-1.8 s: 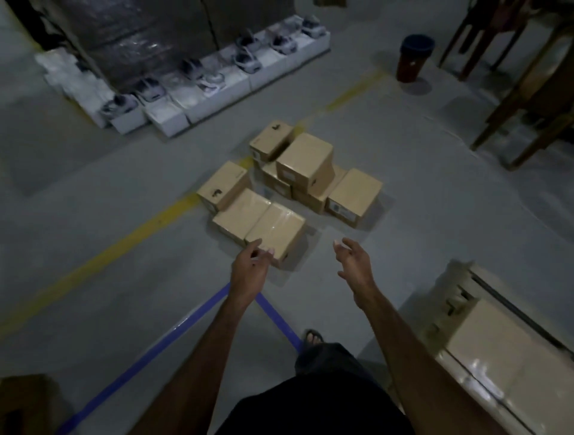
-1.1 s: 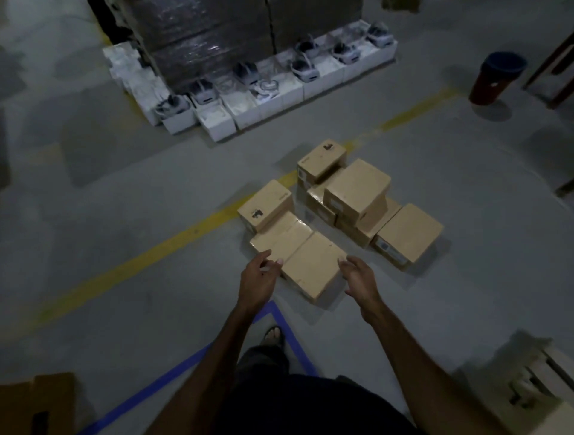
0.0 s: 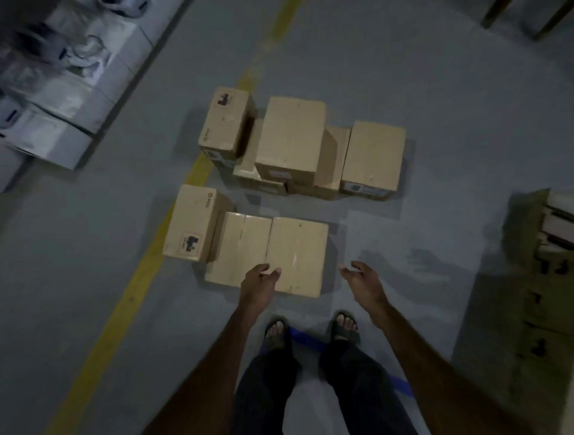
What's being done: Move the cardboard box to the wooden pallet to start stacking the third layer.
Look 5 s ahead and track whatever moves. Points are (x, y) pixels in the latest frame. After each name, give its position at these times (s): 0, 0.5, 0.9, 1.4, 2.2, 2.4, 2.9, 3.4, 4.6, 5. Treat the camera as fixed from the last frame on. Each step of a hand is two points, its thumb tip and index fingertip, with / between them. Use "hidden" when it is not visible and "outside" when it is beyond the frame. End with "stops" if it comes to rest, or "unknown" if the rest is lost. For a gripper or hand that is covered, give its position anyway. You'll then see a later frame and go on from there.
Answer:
cardboard box with barcode labels: (298, 256) (298, 256) (297, 258) (304, 257) (319, 248) (329, 243) (372, 271) (493, 368) outside outside
left hand: (279, 266)/(269, 265) (278, 259)/(269, 255) (278, 248)/(274, 247) (285, 240)/(281, 240) (305, 235)/(303, 238) (313, 228)/(316, 234) (331, 232)/(345, 250) (462, 268)/(469, 292) outside unknown
right hand: (339, 263)/(351, 261) (315, 261)/(322, 261) (320, 243)/(321, 244) (329, 235)/(331, 235) (340, 242)/(341, 240) (352, 236)/(351, 236) (451, 270)/(410, 273) outside unknown

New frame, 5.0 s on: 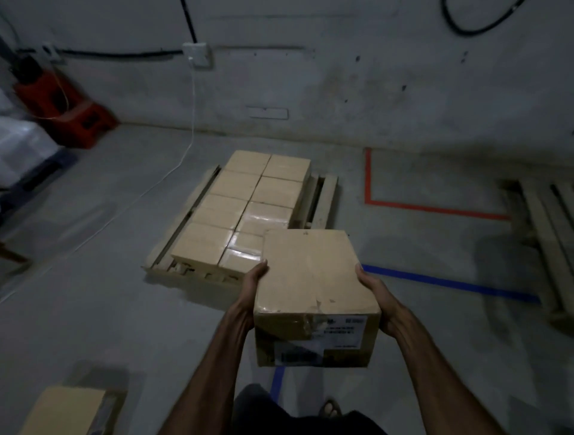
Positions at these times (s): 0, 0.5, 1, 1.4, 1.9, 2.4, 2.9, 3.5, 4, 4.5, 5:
cardboard box with barcode labels: (314, 293) (356, 239) (365, 176) (386, 140) (373, 109) (349, 88) (321, 94) (299, 105) (285, 132) (290, 150) (293, 150)
left hand: (270, 264)/(285, 273) (325, 210)/(327, 224) (339, 158)/(344, 166) (360, 126)/(366, 134) (347, 102)/(352, 110) (328, 88)/(333, 92) (306, 96)/(311, 100) (289, 108)/(294, 111) (279, 136)/(282, 137) (285, 154)/(286, 154) (288, 154)/(289, 156)
right hand: (355, 265)/(338, 280) (393, 223)/(377, 234) (400, 159)/(386, 171) (412, 124)/(400, 136) (389, 90)/(381, 102) (360, 70)/(356, 81) (323, 79)/(322, 88) (296, 91)/(295, 102) (286, 119)/(283, 128) (292, 137)/(286, 144) (294, 137)/(290, 142)

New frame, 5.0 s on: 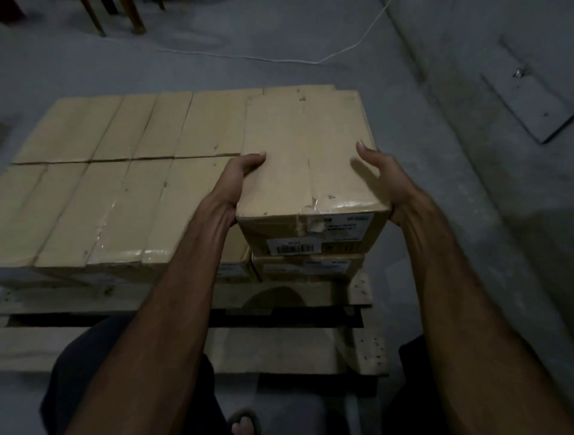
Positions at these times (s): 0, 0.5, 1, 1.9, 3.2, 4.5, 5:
left hand: (266, 158)/(275, 166) (264, 159)/(273, 167) (292, 146)/(265, 108) (388, 157)/(375, 148) (250, 168)/(268, 179) (247, 167)/(269, 189) (297, 167)/(275, 137)
right hand: (353, 140)/(347, 145) (355, 149)/(346, 154) (393, 195)/(361, 202) (358, 250)/(364, 233) (384, 170)/(347, 179) (380, 176)/(349, 184) (327, 155)/(348, 131)

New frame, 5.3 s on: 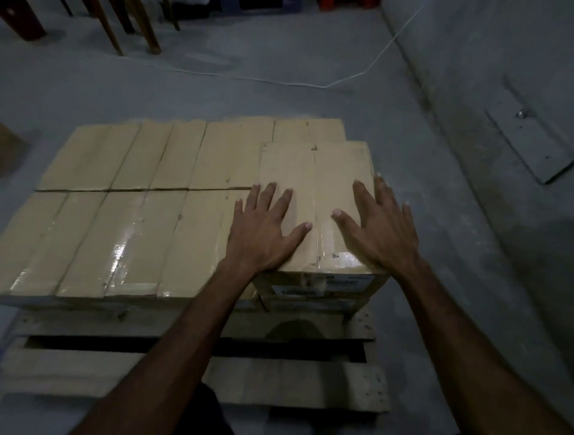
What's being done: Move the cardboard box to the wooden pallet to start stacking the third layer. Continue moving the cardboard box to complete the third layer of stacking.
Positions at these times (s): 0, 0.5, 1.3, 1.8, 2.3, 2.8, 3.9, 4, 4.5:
left hand: (309, 221)/(287, 187) (273, 262)/(242, 210) unknown
right hand: (337, 210)/(359, 181) (362, 233)/(392, 192) unknown

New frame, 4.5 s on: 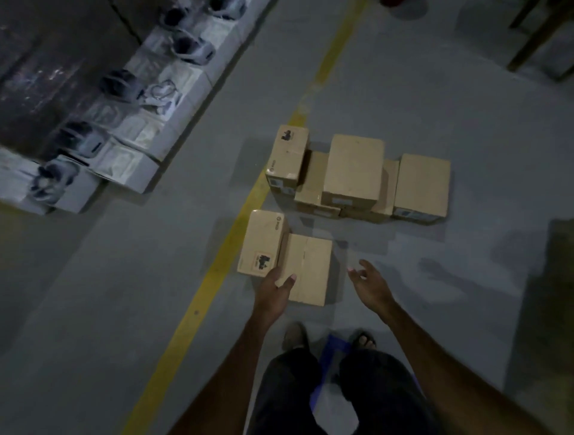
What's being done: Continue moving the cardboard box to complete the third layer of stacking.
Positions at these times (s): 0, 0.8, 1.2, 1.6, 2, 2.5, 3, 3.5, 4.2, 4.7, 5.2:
cardboard box with taped centre seam: (305, 269) (305, 269) (305, 271) (304, 271) (311, 262) (367, 241) (470, 241) outside outside outside outside
left hand: (293, 275)/(278, 267) (298, 266)/(293, 261) (295, 251)/(286, 244) (296, 251)/(287, 251) (301, 246)/(288, 244) (352, 215)/(339, 208) (453, 191)/(429, 184) outside outside outside outside
right hand: (350, 264)/(361, 260) (323, 259)/(329, 257) (321, 251)/(326, 251) (320, 258)/(323, 256) (327, 246)/(330, 244) (420, 214)/(414, 213) outside outside outside outside unknown

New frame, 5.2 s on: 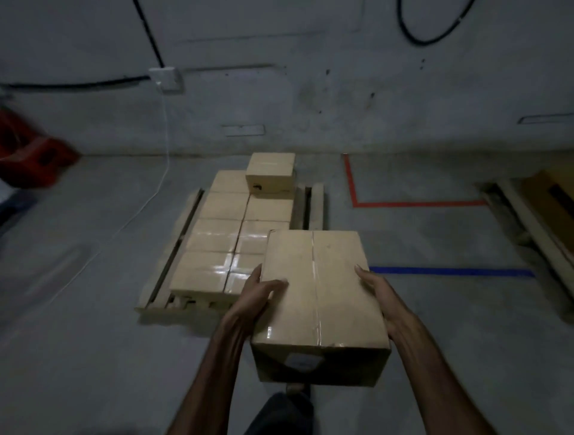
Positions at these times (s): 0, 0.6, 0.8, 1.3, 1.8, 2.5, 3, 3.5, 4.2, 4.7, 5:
cardboard box with taped centre seam: (319, 305) (353, 221) (362, 204) (376, 157) (351, 137) (297, 134) (285, 150) (270, 183) (266, 196) stops
left hand: (286, 282)/(278, 269) (330, 203)/(328, 196) (339, 187)/(335, 180) (354, 148)/(342, 147) (331, 131)/(319, 135) (285, 135)/(274, 141) (279, 154)/(268, 164) (269, 189)/(256, 194) (262, 198)/(250, 205) stops
right hand: (353, 267)/(343, 274) (389, 194)/(379, 201) (394, 179)/(384, 186) (392, 128)/(385, 138) (358, 112)/(356, 121) (288, 112)/(287, 122) (275, 134)/(273, 140) (267, 171)/(264, 172) (261, 185)/(258, 176) (263, 184)/(261, 182) (273, 176)/(267, 174)

